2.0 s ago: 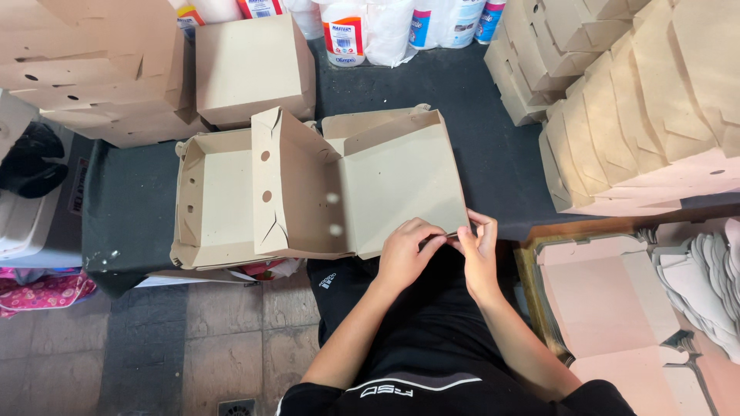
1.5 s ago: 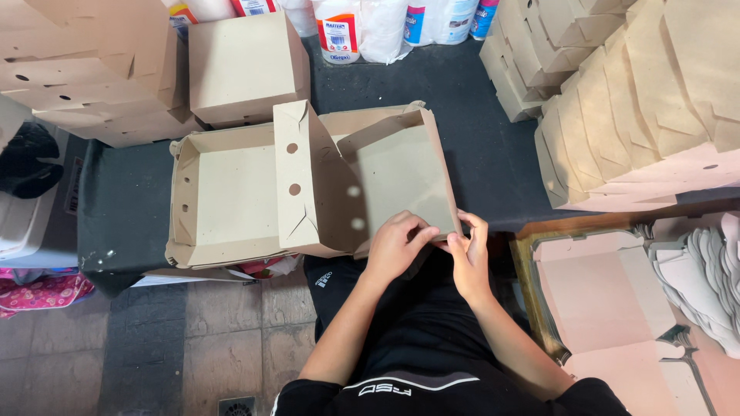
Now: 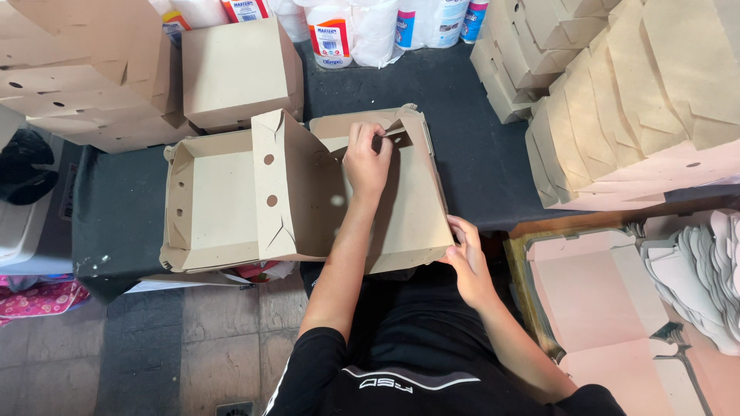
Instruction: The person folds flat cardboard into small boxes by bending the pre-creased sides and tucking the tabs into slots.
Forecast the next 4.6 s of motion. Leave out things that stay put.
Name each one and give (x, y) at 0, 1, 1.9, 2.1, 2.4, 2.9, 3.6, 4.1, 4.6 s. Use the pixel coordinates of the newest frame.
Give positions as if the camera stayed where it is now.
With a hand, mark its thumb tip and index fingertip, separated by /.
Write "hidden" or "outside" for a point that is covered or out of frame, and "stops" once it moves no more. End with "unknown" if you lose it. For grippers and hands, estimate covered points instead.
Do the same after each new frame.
brown cardboard clamshell box: (347, 194) (343, 186) (350, 193) (354, 192) (354, 194) (354, 195) (354, 198) (358, 196) (362, 194)
left hand: (380, 141)/(379, 138) (355, 248)/(349, 235) (350, 249)/(349, 255) (357, 251)/(359, 252) (354, 247)/(354, 245) (352, 246)/(351, 250) (353, 247)/(351, 250) (352, 232)/(343, 231) (325, 186)/(318, 166)
right hand: (451, 247)/(451, 220) (492, 222)/(458, 207) (365, 253)/(368, 230) (371, 241)/(371, 230) (367, 241)/(368, 231) (360, 244)/(364, 236) (359, 246)/(362, 242) (376, 241)/(368, 244) (377, 248)/(362, 252)

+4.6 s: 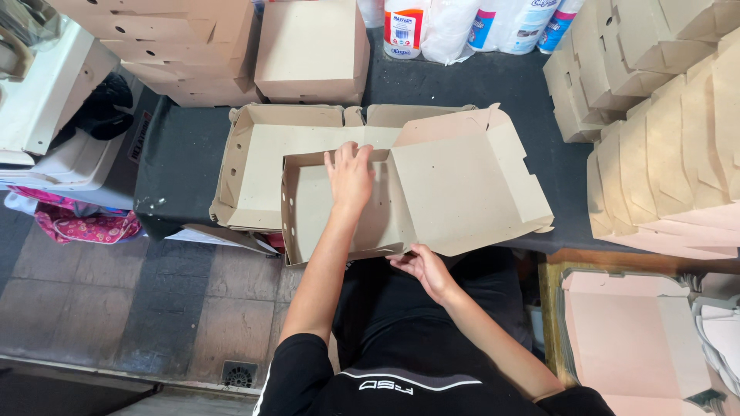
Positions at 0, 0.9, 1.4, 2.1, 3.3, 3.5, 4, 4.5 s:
left hand: (372, 174)/(369, 153) (369, 163)/(367, 159) (370, 157)/(370, 153) (370, 151)/(372, 150) (372, 155)/(372, 148) (365, 154)/(369, 139) (319, 194)/(319, 189) (268, 231)/(278, 231)
right hand: (411, 244)/(395, 245) (412, 245)/(396, 246) (412, 244)/(396, 246) (416, 241)/(397, 242) (417, 238)/(399, 241) (420, 238)/(401, 240) (413, 251)/(408, 243) (366, 290)/(357, 275)

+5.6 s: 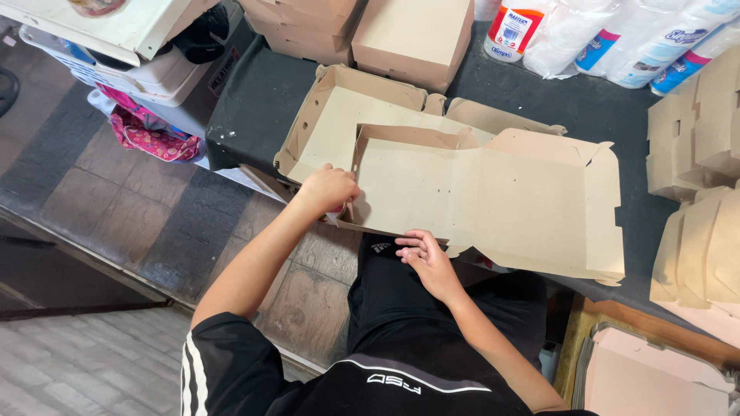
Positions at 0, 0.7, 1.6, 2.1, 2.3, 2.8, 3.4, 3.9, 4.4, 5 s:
brown cardboard clamshell box: (476, 199) (479, 198) (473, 196) (477, 179) (474, 172) (445, 169) (419, 163) stops
left hand: (350, 200)/(348, 200) (362, 162)/(356, 150) (359, 145)/(353, 138) (353, 167)/(342, 149) (329, 167)/(325, 152) (336, 177)/(333, 176) (307, 175)/(287, 179) (400, 201)/(404, 192) (436, 225)/(432, 202) unknown
right hand: (406, 252)/(406, 234) (408, 253)/(409, 234) (407, 258)/(406, 238) (405, 248)/(409, 225) (396, 240)/(399, 214) (370, 241)/(371, 205) (400, 245)/(399, 215) (456, 233)/(458, 213) (496, 231)/(506, 214) (492, 233)/(498, 216)

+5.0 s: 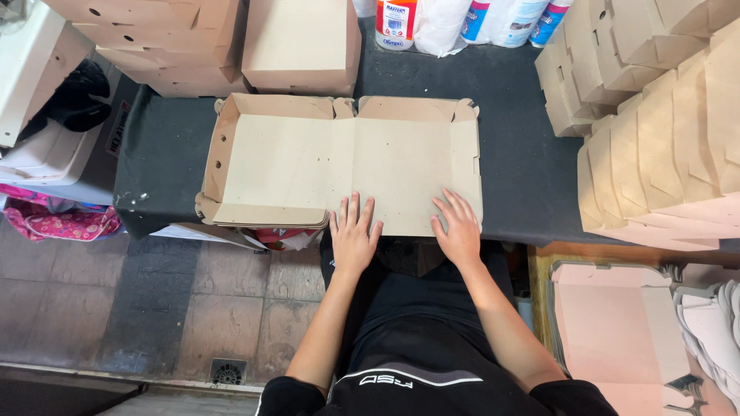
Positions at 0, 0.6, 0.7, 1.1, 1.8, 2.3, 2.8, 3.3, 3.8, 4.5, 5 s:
brown cardboard clamshell box: hidden hidden hidden hidden hidden outside outside outside (187, 35) (324, 134) (367, 167)
right hand: (434, 216)/(434, 199) (379, 212)/(377, 201) (366, 207)/(362, 196) (331, 179)/(329, 170) (331, 176)/(329, 177) (333, 175)/(331, 177) (334, 174)/(331, 177) (337, 176)/(334, 179) (334, 176)/(333, 177) (364, 172)/(365, 153) (359, 217)/(369, 177)

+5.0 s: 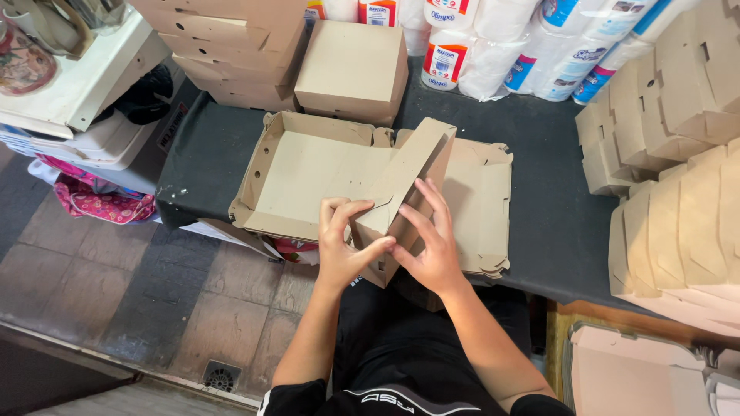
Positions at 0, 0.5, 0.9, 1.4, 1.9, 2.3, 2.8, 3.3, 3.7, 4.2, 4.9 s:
brown cardboard clamshell box: (399, 196) (422, 196) (429, 196) (458, 216) (467, 226) stops
left hand: (394, 237)/(366, 201) (409, 248)/(387, 211) (388, 230)/(364, 205) (418, 240)/(397, 209) (425, 258)/(405, 242) (440, 267)/(436, 245) (418, 222)/(419, 224) (406, 221)/(403, 227) (405, 222)/(407, 228) (407, 222)/(414, 231) (442, 280)/(436, 228)
right hand: (384, 242)/(399, 206) (402, 256)/(426, 223) (458, 251)/(467, 227) (462, 243)/(460, 215) (441, 235)/(438, 197) (437, 233)/(432, 196) (432, 230)/(427, 195) (430, 231)/(424, 198) (430, 232)/(425, 199) (431, 234)/(426, 201) (441, 236)/(431, 201)

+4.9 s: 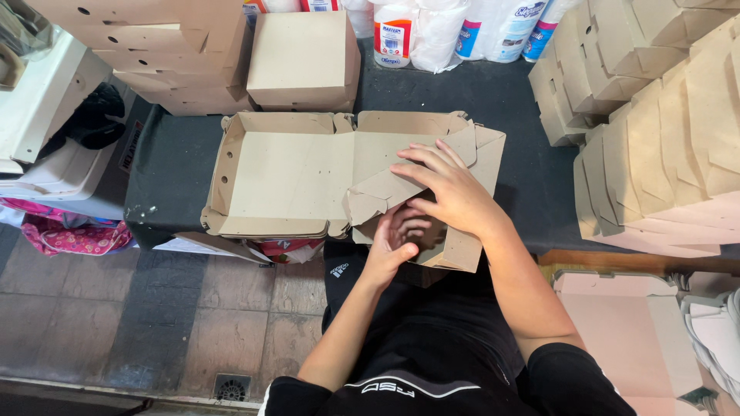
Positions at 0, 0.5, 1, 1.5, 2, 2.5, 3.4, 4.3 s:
brown cardboard clamshell box: (430, 194) (427, 187) (419, 174) (420, 176) (422, 168) (414, 167) (401, 168) (413, 170)
left hand: (417, 247)/(406, 199) (448, 261)/(447, 258) (429, 233)/(429, 240) (428, 228)/(429, 243) (432, 239)/(430, 238) (422, 252)/(415, 242) (440, 244)/(439, 240) (443, 257)/(455, 219)
right hand: (409, 204)/(393, 170) (412, 199)/(404, 183) (427, 232)/(436, 216) (420, 239)/(460, 207) (440, 240)/(480, 203) (422, 260)/(447, 221) (430, 267)/(470, 220) (432, 261)/(481, 218)

